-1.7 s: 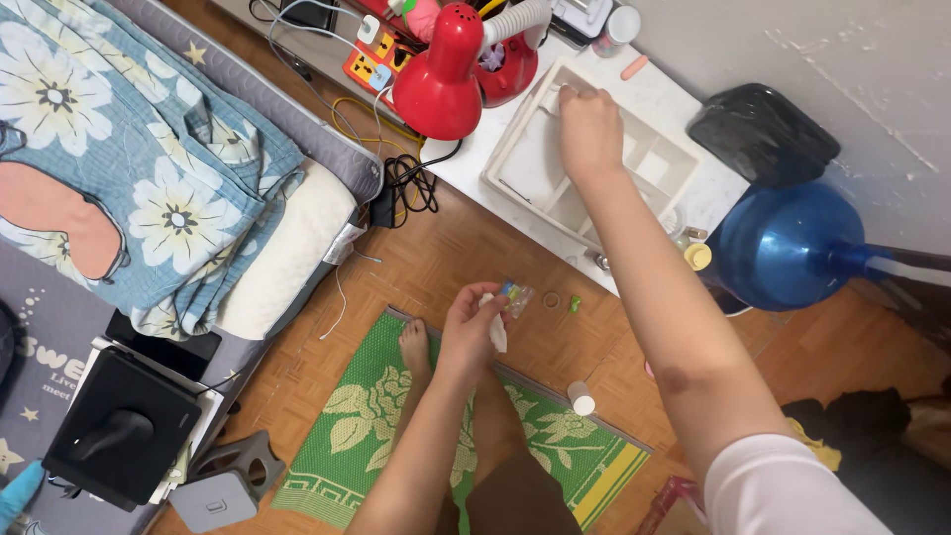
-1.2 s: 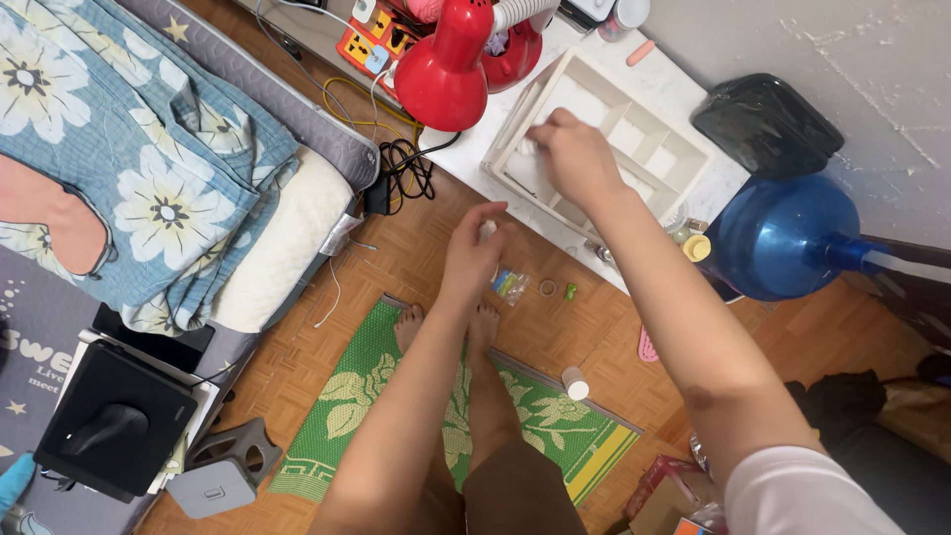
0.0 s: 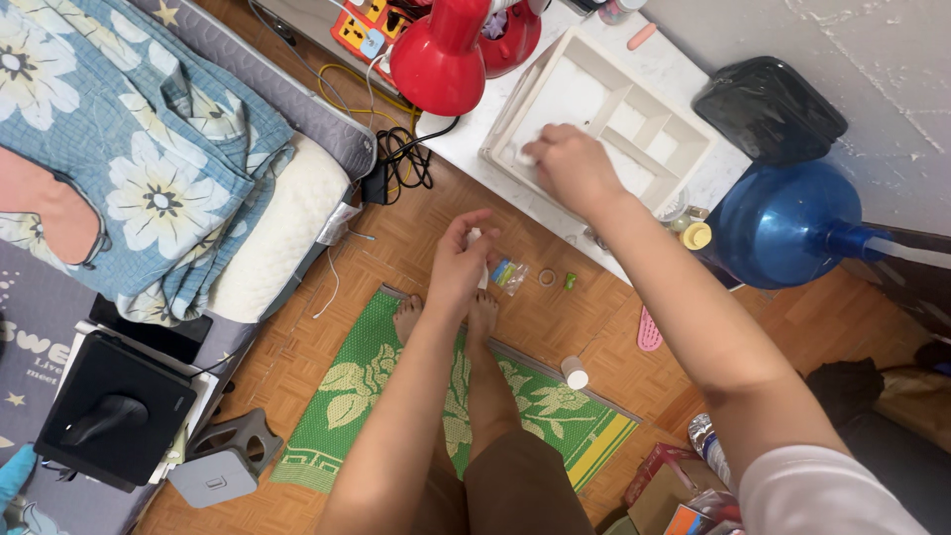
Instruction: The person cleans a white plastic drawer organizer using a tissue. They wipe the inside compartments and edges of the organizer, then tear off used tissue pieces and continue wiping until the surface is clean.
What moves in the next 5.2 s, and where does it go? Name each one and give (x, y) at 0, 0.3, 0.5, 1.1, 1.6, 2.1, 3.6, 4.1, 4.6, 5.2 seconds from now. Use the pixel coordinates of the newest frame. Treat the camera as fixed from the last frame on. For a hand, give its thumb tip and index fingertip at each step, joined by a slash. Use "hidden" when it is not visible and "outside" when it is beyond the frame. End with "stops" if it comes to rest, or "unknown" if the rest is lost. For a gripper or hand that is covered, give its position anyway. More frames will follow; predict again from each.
crumpled white tissue: (526, 153) (531, 144) (534, 148) (538, 154) (532, 154) (612, 297) (626, 126) (561, 153) (511, 173) (491, 160)
small folded white tissue: (480, 260) (478, 262) (478, 263) (480, 267) (484, 266) (484, 266) (484, 269) (494, 271) (513, 253) (512, 251)
left hand: (496, 234)/(490, 213) (495, 235)/(490, 214) (494, 235)/(489, 214) (494, 240)/(489, 218) (501, 238)/(495, 215) (498, 235)/(495, 216) (499, 240)/(495, 218) (509, 230)/(502, 208) (521, 217)/(500, 184) (521, 221)/(499, 180)
right hand: (544, 167)/(528, 154) (547, 155)/(541, 144) (542, 161)/(547, 149) (539, 150)/(546, 142) (535, 154)/(540, 144) (593, 300)/(602, 289) (642, 114)/(638, 103) (569, 106)/(567, 95) (538, 163)/(532, 157) (511, 156)/(499, 150)

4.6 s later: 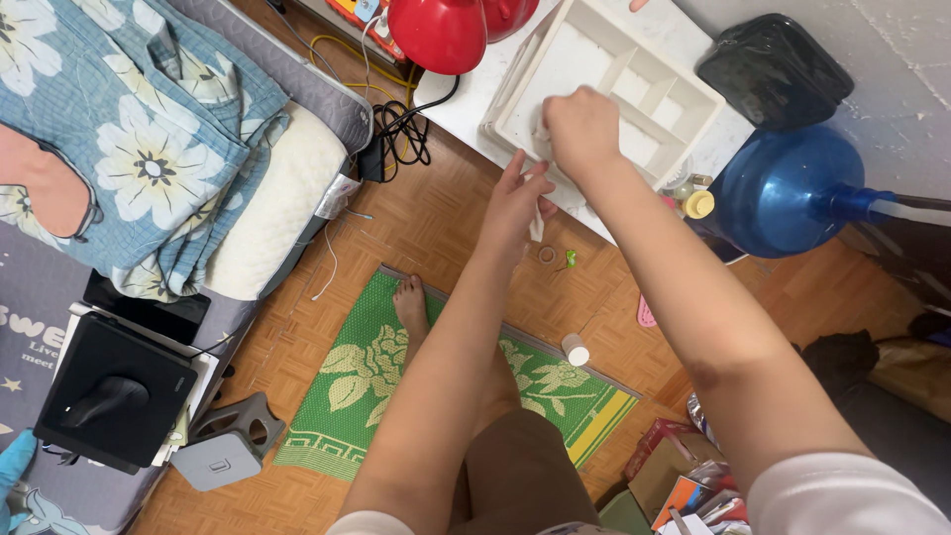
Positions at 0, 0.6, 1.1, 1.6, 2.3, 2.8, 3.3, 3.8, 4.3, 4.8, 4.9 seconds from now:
crumpled white tissue: (541, 134) (520, 119) (573, 149) (615, 315) (610, 358) (578, 329) (563, 294) (562, 280) stops
small folded white tissue: (536, 223) (535, 220) (523, 242) (491, 311) (493, 336) (482, 367) (498, 337) (518, 325) (545, 319) (570, 333) (572, 334)
white toilet paper roll: (575, 349) (575, 349) (575, 349) (575, 349) (575, 349) (575, 349) (575, 349) (575, 349) (584, 346) (639, 347) (642, 343)
left hand: (546, 184)/(521, 153) (546, 187)/(520, 148) (532, 207)/(505, 168) (507, 285)/(500, 254) (516, 318)/(520, 289) (518, 344)/(519, 333) (513, 319)/(518, 310) (528, 313)/(534, 308) (557, 339)/(560, 324) (605, 343)/(596, 313) (608, 341)/(602, 308)
right hand: (561, 129)/(555, 123) (534, 122)/(522, 116) (577, 164)/(567, 149) (601, 324)/(607, 310) (602, 374)/(614, 370) (566, 356)/(572, 342) (546, 303)/(552, 300) (542, 351)/(563, 355) (564, 349)/(577, 354) (626, 358)/(618, 337) (625, 348)/(620, 330)

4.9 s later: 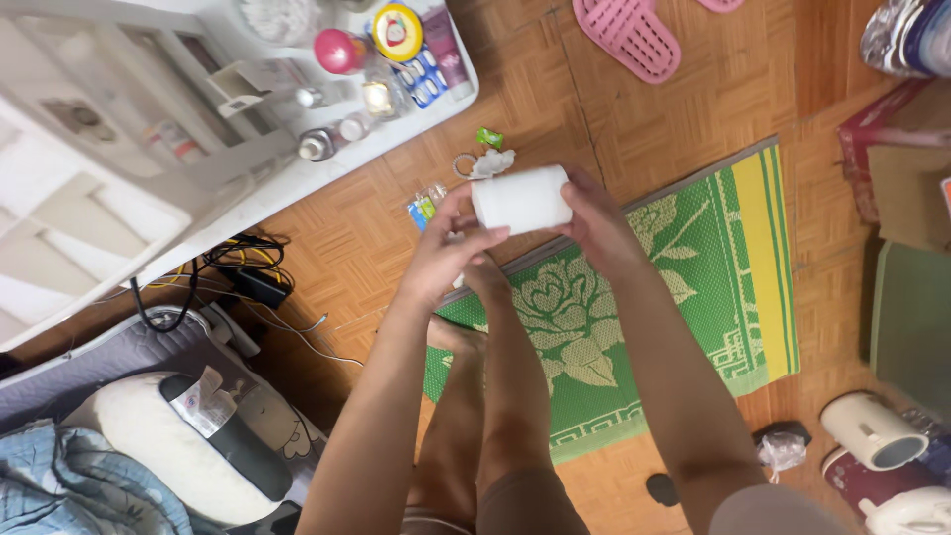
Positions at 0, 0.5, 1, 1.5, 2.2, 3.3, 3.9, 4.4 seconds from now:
small folded white tissue: (458, 275) (439, 272) (404, 275) (376, 283) (354, 268) (378, 299) (425, 279) (479, 230)
white toilet paper roll: (522, 201) (492, 190) (447, 196) (442, 224) (437, 260) (417, 227) (460, 198) (553, 147)
white toilet paper sheet: hidden hidden (489, 253) (479, 274) (472, 183) (462, 275) (493, 155) (583, 138)
left hand: (504, 233)/(483, 185) (464, 216)/(463, 190) (425, 224)/(409, 178) (413, 293)/(408, 211) (397, 286)/(394, 225) (396, 233)/(395, 188) (447, 220)/(444, 197) (494, 172)/(486, 162)
right hand: (560, 194)/(548, 169) (513, 198)/(506, 136) (489, 244)/(481, 223) (493, 271)/(478, 251) (493, 178)/(473, 171) (481, 254)/(468, 256) (480, 215)/(481, 142) (534, 157)/(571, 131)

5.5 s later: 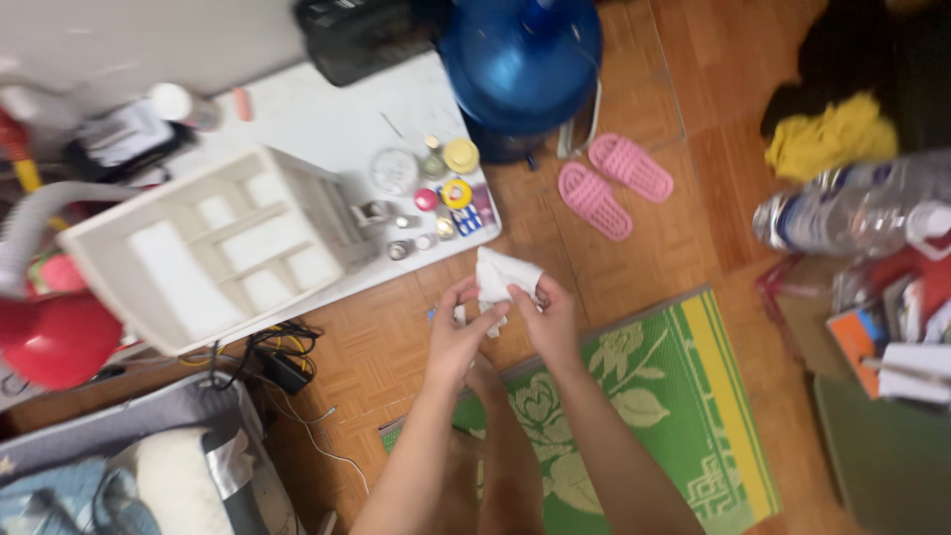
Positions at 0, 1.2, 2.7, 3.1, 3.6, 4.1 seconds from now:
white toilet paper sheet: (504, 278) (106, 261) (176, 258) (181, 192) (201, 214) (224, 242)
left hand: (500, 309)/(476, 279) (227, 330)/(207, 332) (221, 321)/(191, 325) (233, 316)/(182, 331) (254, 310)/(203, 341) (269, 311)/(238, 338)
right hand: (513, 290)/(513, 274) (151, 267)/(103, 253) (194, 254)/(159, 248) (205, 213)/(199, 215) (227, 200)/(220, 211) (238, 220)/(212, 228)

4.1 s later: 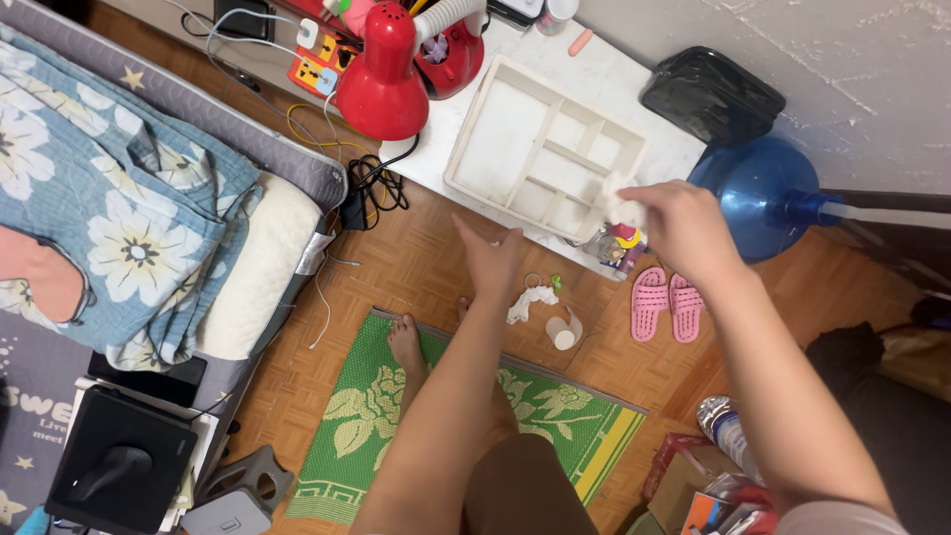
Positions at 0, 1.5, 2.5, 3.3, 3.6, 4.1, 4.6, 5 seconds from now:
white toilet paper sheet: (618, 202) (546, 156) (583, 196) (608, 335) (628, 273) (575, 215) (579, 218) (557, 194)
left hand: (519, 233)/(450, 217) (531, 221)/(497, 214) (525, 219)/(505, 214) (526, 235)/(501, 225) (520, 239)/(499, 224) (532, 230)/(510, 208) (527, 230)/(512, 208) (514, 227)/(502, 203)
right hand: (655, 207)/(625, 189) (565, 184)/(549, 163) (603, 203)/(585, 197) (613, 346)/(613, 336) (631, 296)/(634, 288) (579, 224)/(583, 205) (591, 221)/(590, 213) (540, 209)/(539, 196)

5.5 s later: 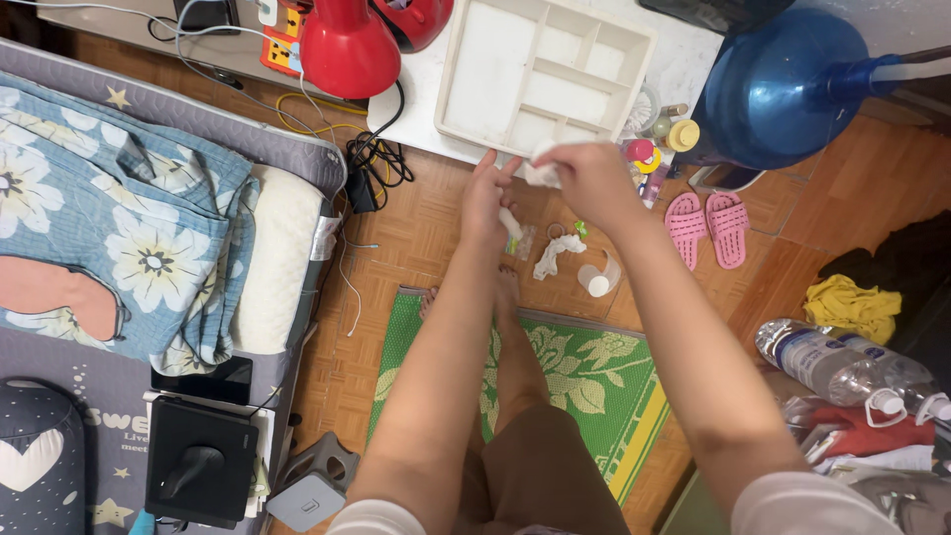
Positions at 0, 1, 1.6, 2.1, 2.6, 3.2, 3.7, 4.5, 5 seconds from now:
small folded white tissue: (510, 224) (514, 283) (495, 267) (491, 234) (497, 234) (499, 222) (504, 272) hidden hidden
white toilet paper sheet: (541, 166) (656, 261) (642, 232) (564, 139) (561, 149) (539, 116) (653, 229) (665, 295) (722, 327)
left hand: (505, 180)/(491, 151) (526, 243)/(527, 222) (506, 217)/(513, 204) (493, 177)/(495, 161) (506, 171)/(501, 158) (503, 168)/(496, 150) (520, 219)/(521, 204) (652, 311)/(643, 302) (699, 331)/(690, 325)
right hand: (561, 170)/(541, 165) (669, 274)/(671, 266) (657, 248)/(660, 232) (563, 160)/(565, 129) (579, 161)/(564, 143) (568, 124)/(555, 120) (648, 239)/(652, 222) (684, 340)/(722, 337) (718, 355)/(733, 343)

